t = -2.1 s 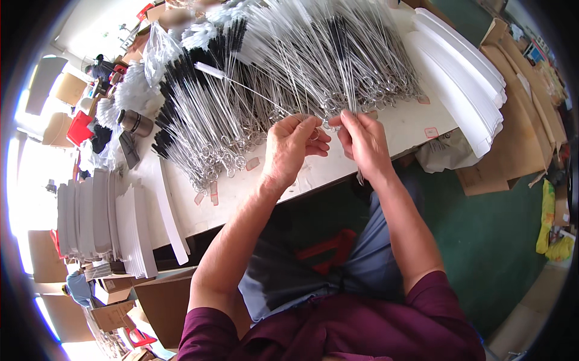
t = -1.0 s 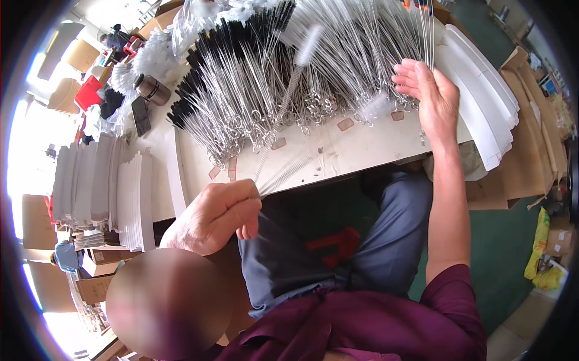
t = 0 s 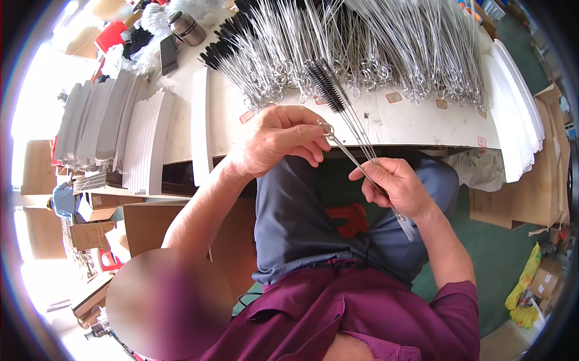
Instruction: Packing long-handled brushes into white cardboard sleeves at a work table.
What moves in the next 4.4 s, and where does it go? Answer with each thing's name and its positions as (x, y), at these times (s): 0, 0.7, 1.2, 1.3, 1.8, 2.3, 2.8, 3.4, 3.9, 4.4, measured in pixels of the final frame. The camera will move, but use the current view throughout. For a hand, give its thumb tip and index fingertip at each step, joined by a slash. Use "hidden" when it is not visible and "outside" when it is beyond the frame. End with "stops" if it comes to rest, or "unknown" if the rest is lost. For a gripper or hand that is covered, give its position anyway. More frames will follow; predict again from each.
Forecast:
white-tipped brushes on a metal ring: (360, 168) (349, 185) (339, 163) (340, 159) (338, 169) (327, 148) (338, 154) (338, 157) (329, 141) (321, 133)
bunch of black-bristled brushes: (353, 125) (343, 119) (320, 97) (320, 99) (324, 103) (330, 101) (334, 100) (326, 123) (326, 132) (318, 128)
left hand: (321, 126)/(327, 135) (328, 121)/(321, 139) (332, 114)/(325, 130) (329, 113)/(324, 128) (329, 121)/(325, 132) (313, 125)/(311, 133) (313, 119)/(310, 125) (305, 81)/(307, 96) (277, 82)/(278, 88) (273, 88)/(272, 93)
right hand: (367, 163)/(354, 179) (354, 158)/(340, 168) (336, 136)/(329, 139) (338, 134)/(332, 135) (333, 144)/(332, 139) (341, 145)/(340, 144) (352, 132)/(339, 144) (340, 133)/(323, 150) (349, 164)/(336, 172) (347, 165)/(334, 168)

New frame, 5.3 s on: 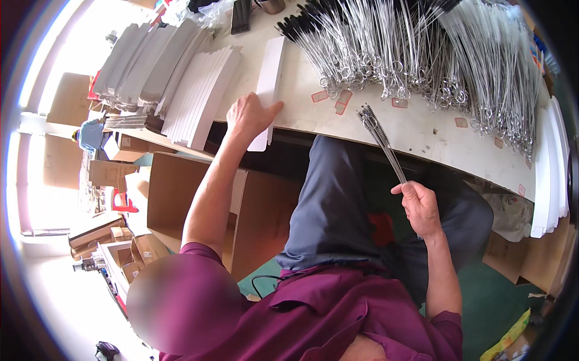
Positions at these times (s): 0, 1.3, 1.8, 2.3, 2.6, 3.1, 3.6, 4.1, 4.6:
white-tipped brushes on a metal ring: (392, 159) (359, 180) (367, 165) (382, 176) (391, 182) (405, 192) (400, 192) hidden hidden
bunch of black-bristled brushes: (389, 153) (358, 175) (369, 164) (385, 170) (394, 173) (409, 179) (399, 178) hidden hidden
white cardboard sleeve: (268, 90) (263, 75) (290, 101) (343, 141) (329, 176) (339, 195) (341, 194) (339, 199) (373, 193)
left hand: (280, 106)/(254, 107) (283, 81)/(302, 78) (308, 102)/(330, 100) (359, 217)/(363, 192) (350, 203)/(369, 173) (363, 200)/(360, 182) (363, 204)/(354, 183) (365, 208)/(358, 187) (372, 211)/(361, 185)
right hand: (405, 183)/(395, 195) (383, 202)/(377, 215) (378, 172)/(370, 171) (394, 169)/(396, 180) (379, 189)/(387, 194) (422, 158)/(419, 169) (410, 173)/(401, 169) (389, 184)/(392, 181) (385, 198)/(390, 180)

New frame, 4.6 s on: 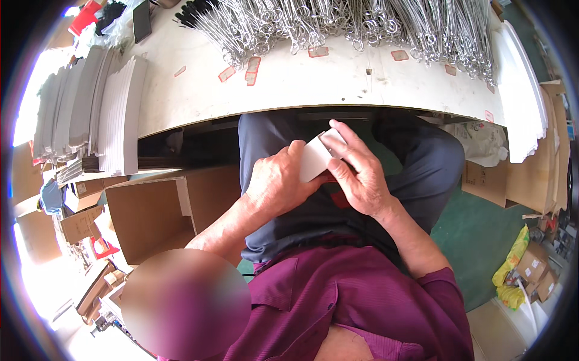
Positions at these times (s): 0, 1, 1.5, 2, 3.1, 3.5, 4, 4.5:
white cardboard sleeve: (308, 162) (311, 163) (312, 165) (315, 165) (309, 166) (312, 167) (310, 162) (284, 189)
left hand: (322, 177)/(301, 153) (323, 174)/(319, 139) (325, 176)/(309, 135) (325, 176)/(312, 144) (318, 175)/(307, 147) (321, 177)/(310, 146) (320, 171)/(307, 143) (302, 189)/(295, 170)
right hand: (328, 162)/(329, 140) (334, 152)/(328, 142) (329, 153)/(324, 154) (326, 149)/(326, 155) (310, 168)/(313, 144) (317, 168)/(319, 143) (312, 166)/(317, 140) (338, 144)/(334, 126)

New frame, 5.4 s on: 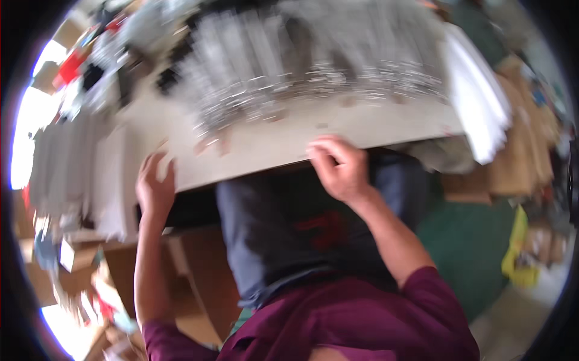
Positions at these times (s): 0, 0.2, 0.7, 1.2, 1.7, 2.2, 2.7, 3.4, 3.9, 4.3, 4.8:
flat white cardboard sleeve: hidden hidden (475, 95) (473, 94) (290, 151) (262, 171) (260, 168) (263, 168) (258, 170) (262, 169) (286, 155)
left hand: (169, 163)/(164, 155) (190, 151)/(186, 142) (198, 146)/(195, 139) (194, 147)/(192, 142) (278, 206)/(284, 191) (301, 184)/(300, 140) (293, 174)/(292, 135) (293, 177)/(294, 139) (293, 175)/(289, 138) (305, 173)/(300, 138) (282, 175)/(274, 136)
right hand: (318, 150)/(318, 148) (409, 128)/(411, 122) (472, 142)/(485, 127) (484, 139)/(498, 128) (366, 178)/(361, 144) (326, 176)/(314, 148) (328, 165)/(338, 142) (342, 146)/(336, 155) (326, 172)/(329, 135) (317, 167)/(311, 135) (316, 164)/(308, 133)

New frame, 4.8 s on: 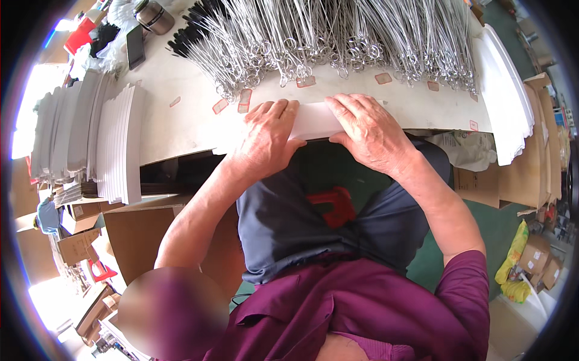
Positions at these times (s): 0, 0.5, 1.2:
flat white cardboard sleeve: (306, 122) (307, 103) (304, 115)
left hand: (299, 142)/(296, 101) (290, 124)/(281, 89) (277, 149)/(257, 106)
right hand: (336, 134)/(332, 101) (341, 114)/(334, 86) (343, 132)/(345, 96)

